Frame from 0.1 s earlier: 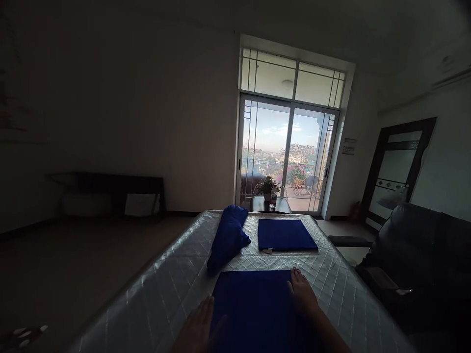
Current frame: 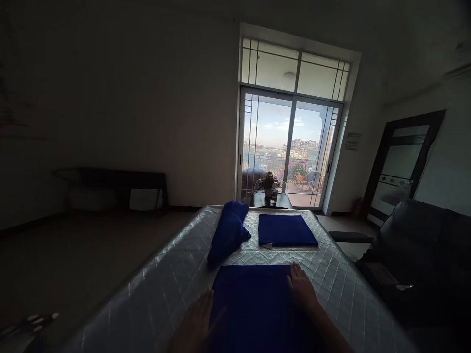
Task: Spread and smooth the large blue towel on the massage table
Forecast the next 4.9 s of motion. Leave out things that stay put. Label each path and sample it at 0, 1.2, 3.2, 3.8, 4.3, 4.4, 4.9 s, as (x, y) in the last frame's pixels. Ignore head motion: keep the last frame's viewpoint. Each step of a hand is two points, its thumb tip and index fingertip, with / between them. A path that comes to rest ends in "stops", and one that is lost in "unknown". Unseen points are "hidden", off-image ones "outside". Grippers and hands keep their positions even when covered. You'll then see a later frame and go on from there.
left hand: (222, 313)/(212, 294) (238, 276)/(229, 265) unknown

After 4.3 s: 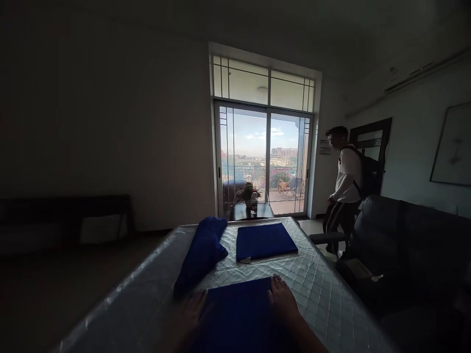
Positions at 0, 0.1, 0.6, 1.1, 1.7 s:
left hand: (206, 308)/(203, 294) (204, 309)/(199, 294) (198, 310)/(191, 295) unknown
right hand: (270, 292)/(272, 278) (270, 292)/(272, 278) (269, 293)/(271, 279) (267, 303)/(270, 285) (270, 303)/(270, 286)

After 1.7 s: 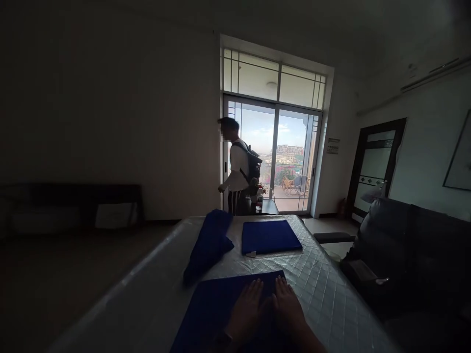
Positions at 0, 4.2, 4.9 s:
left hand: (268, 301)/(264, 285) outside/(213, 336) (226, 328)/(219, 305)
right hand: (274, 297)/(274, 281) (274, 310)/(277, 292) unknown

